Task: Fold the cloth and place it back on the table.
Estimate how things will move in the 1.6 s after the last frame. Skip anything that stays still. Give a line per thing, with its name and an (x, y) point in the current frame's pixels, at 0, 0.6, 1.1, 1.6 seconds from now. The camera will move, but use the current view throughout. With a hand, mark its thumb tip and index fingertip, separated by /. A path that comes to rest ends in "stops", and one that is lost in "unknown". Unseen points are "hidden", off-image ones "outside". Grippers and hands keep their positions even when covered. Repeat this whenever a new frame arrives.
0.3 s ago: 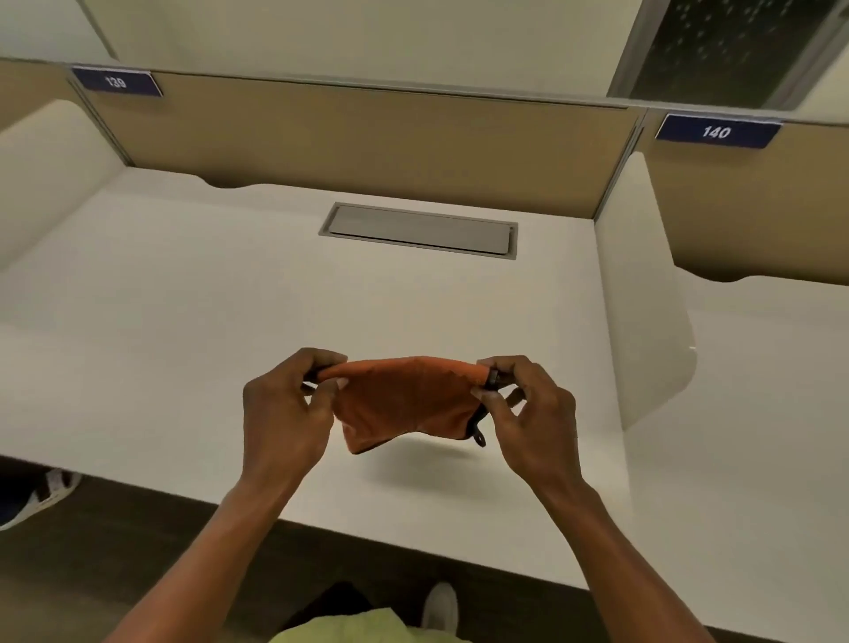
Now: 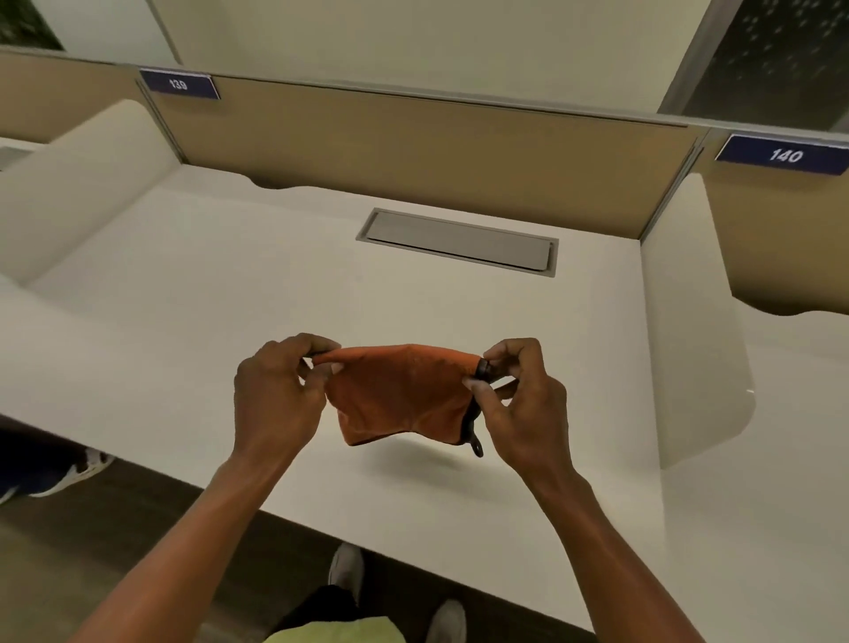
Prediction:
orange cloth with black trim: (405, 391) (270, 270) (291, 243) (311, 248)
left hand: (333, 363)/(338, 352) (215, 258)/(220, 248) (258, 218)/(263, 215) (293, 269)/(298, 237)
right hand: (471, 382)/(495, 358) (323, 268)/(327, 244) (327, 226)/(336, 212) (312, 261)/(326, 241)

